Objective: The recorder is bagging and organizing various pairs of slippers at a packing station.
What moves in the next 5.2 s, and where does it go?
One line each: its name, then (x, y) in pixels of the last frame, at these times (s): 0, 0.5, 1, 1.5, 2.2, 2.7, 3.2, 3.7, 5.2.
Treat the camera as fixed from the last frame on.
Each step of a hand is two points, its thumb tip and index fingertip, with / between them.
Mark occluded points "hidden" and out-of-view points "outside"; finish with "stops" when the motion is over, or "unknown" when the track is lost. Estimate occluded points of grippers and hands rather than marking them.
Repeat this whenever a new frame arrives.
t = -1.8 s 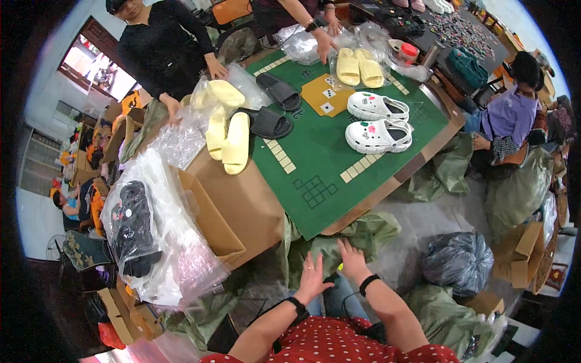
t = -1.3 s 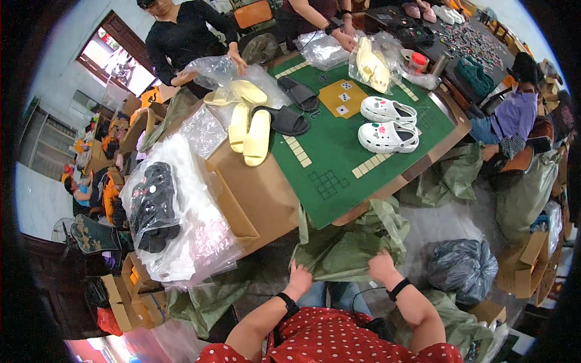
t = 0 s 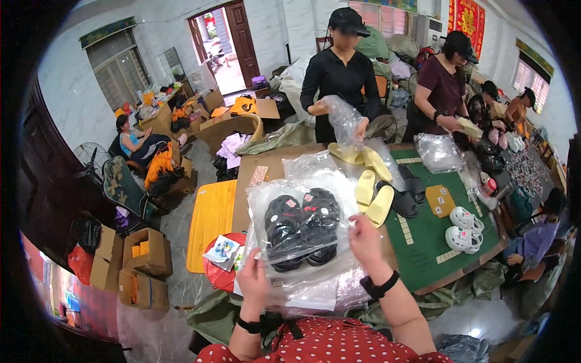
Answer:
green woven sack: (427, 304) (427, 304) (427, 304) (427, 304) (404, 306) (384, 302) (392, 316) (410, 310) (393, 305)
bagged pair of black clogs: (301, 229) (318, 241) (319, 236) (332, 230) (466, 331) (425, 318) (405, 323) (432, 304) hidden
pair of white clogs with charms: (465, 231) (465, 231) (465, 231) (465, 231) (465, 231) (465, 231) (465, 231) (465, 231) (434, 270)
left hand: (261, 262)/(256, 249) (281, 301)/(280, 276) (300, 283)/(286, 263) (293, 285)/(286, 268) (376, 316)/(361, 302) (394, 343)/(404, 340) (382, 351)/(391, 355) (405, 342)/(420, 341) (317, 292)/(314, 275)
right hand: (350, 233)/(352, 220) (373, 280)/(372, 263) (314, 254)/(326, 250) (351, 245)/(356, 242) (459, 346)/(457, 340) (432, 324)/(427, 324) (409, 321)/(416, 323) (437, 317)/(437, 315) (442, 276)/(445, 273)

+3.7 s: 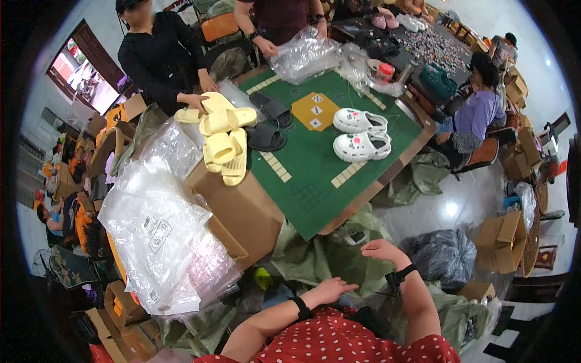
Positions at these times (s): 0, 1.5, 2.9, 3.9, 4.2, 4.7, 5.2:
green woven sack: (327, 254) (302, 255) hidden hidden hidden hidden hidden
pair of white clogs with charms: (361, 134) (331, 201) (246, 253) (187, 301) (192, 292) (199, 282) (202, 263)
frosted plastic bag with barcode: (154, 231) (154, 231) (180, 208) (176, 201) (172, 207) (173, 200) (167, 208)
left hand: (337, 292)/(356, 286) (173, 297)/(158, 284) (167, 273)/(160, 264) (176, 259)/(163, 241) (165, 269)/(157, 246) (147, 264)/(147, 255) (155, 281)/(150, 270)
right hand: (364, 252)/(366, 247) (346, 204)/(349, 198) (254, 262)/(245, 238) (182, 292)/(171, 285) (190, 282)/(179, 275) (205, 278)/(201, 266) (198, 261)/(203, 251)

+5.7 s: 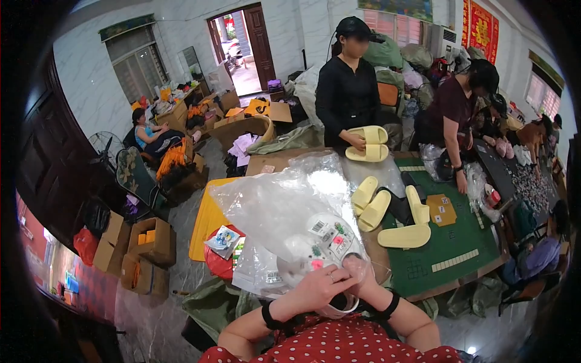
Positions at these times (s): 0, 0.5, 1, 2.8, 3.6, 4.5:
pair of white clogs with charms: (325, 254) (317, 234) (294, 234) (292, 216) (304, 229) (309, 226)
frosted plastic bag with barcode: (290, 218) (295, 208) (287, 216) (290, 216) (299, 239) (297, 235)
left hand: (338, 288)/(356, 279) (312, 285)/(327, 278) (284, 265)/(262, 245) (280, 247)/(269, 240) (273, 273)/(267, 252) (269, 282)/(256, 250)
right hand: (338, 275)/(342, 268) (328, 244)/(334, 234) (298, 247)/(305, 236) (336, 235)/(342, 236) (318, 264)/(324, 257) (305, 237)/(318, 241)

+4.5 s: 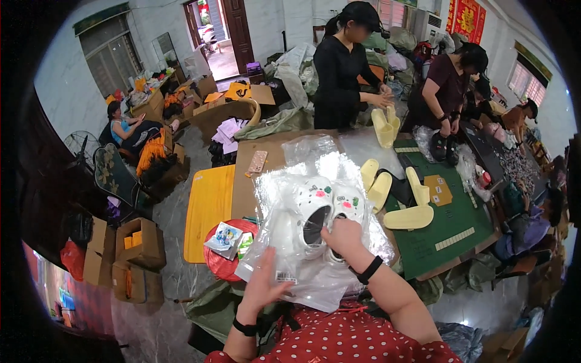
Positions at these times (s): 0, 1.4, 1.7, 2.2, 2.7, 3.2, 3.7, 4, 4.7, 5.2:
green woven sack: hidden hidden (396, 294) (409, 295) (370, 291) (400, 299) (407, 292) (419, 289) stops
pair of white clogs with charms: (325, 216) (361, 209) (442, 253) (445, 321) (407, 314) (406, 297) (423, 288) hidden hidden hidden
frosted plastic bag with barcode: (313, 227) (346, 213) (447, 240) (450, 314) (410, 309) (405, 298) (423, 289) hidden hidden hidden
yellow slide slipper: (409, 218) (409, 218) (409, 218) (409, 218) (409, 218) (409, 218) (409, 218) (409, 218) (410, 215) (429, 211)
left hand: (292, 283)/(273, 249) (289, 265)/(286, 257) (293, 259)/(277, 246) (375, 324)/(381, 301) (367, 326)/(370, 325) (384, 338)/(398, 339) (398, 332)/(411, 322) (398, 315)/(401, 298) (382, 309)/(380, 295) (326, 279)/(319, 258)
right hand: (324, 228)/(337, 231) (375, 212)/(376, 204) (429, 261)/(425, 255) (425, 327)/(422, 323) (409, 313)/(404, 310) (420, 301)/(423, 303) (433, 287)/(435, 284) (418, 238)/(420, 237) (414, 214)/(410, 219) (444, 218)/(438, 216)

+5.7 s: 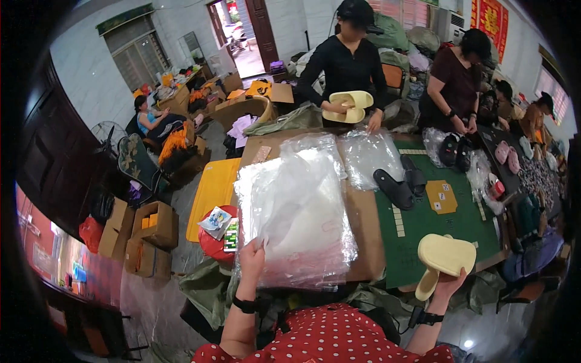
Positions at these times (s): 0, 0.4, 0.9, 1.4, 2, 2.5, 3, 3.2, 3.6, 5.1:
frosted plastic bag with barcode: (290, 209) (368, 190) (386, 234) (390, 231) stops
yellow slide slipper: (448, 254) (462, 272) (474, 303) (443, 265) (310, 217) (315, 202) (319, 219) (319, 213) (320, 209) (382, 249)
yellow slide slipper: (428, 280) (431, 252) (478, 280) (436, 246) (265, 233) (263, 231) (280, 226) (285, 225) (294, 222) (375, 254)
left hand: (263, 245)/(266, 238) (365, 249)/(374, 241) (371, 262)/(374, 258) (393, 272)/(387, 244) (250, 246)/(275, 234) (247, 243)/(272, 234) (280, 246)/(263, 233) (285, 254)/(272, 238) (287, 263)/(276, 242) (300, 252)/(299, 242)
right hand: (464, 268)/(460, 255) (478, 287)/(475, 273) (495, 310)/(492, 292) (470, 273)/(473, 253) (326, 230)/(340, 204) (337, 215)/(341, 204) (322, 231)/(333, 212) (296, 228)/(313, 215) (299, 218)/(311, 215) (385, 252)/(383, 244)

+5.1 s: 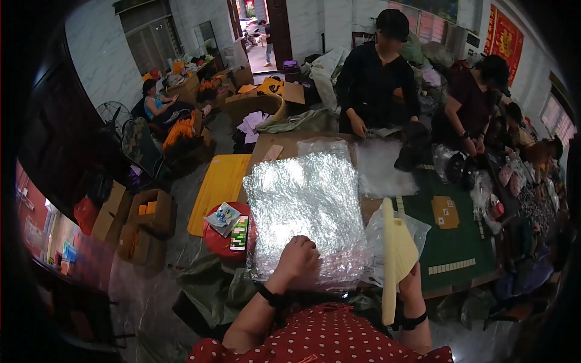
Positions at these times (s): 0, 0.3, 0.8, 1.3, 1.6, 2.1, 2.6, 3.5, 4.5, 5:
yellow slide slipper: (396, 259) (383, 260) (359, 263) (372, 251) (370, 243) (353, 231) (342, 224) (332, 201) (325, 219) (325, 219)
yellow slide slipper: (389, 263) (378, 267) (350, 275) (343, 271) (337, 260) (320, 241) (307, 226) (298, 202) (294, 222) (294, 222)
clear glossy plastic bag: (304, 216) (305, 214) (306, 210) (308, 209) (319, 201) (322, 200) (311, 208) (306, 211) (306, 225) (307, 218)
left hand: (314, 256)/(314, 246) (307, 256)/(307, 246) (315, 241)/(316, 236) (316, 244)/(321, 240) (326, 254)/(332, 251) (314, 251)/(318, 246) (323, 262)/(326, 259) (305, 267)/(308, 264) (278, 278)/(281, 271) (280, 251)/(276, 254)
right hand: (399, 261)/(397, 254) (388, 263)/(384, 256) (361, 275)/(356, 265) (357, 271)/(365, 271) (349, 265)/(357, 266) (332, 250)/(340, 249) (326, 246)/(331, 244) (311, 216)/(322, 209) (361, 262)/(360, 261) (347, 243)/(351, 233)

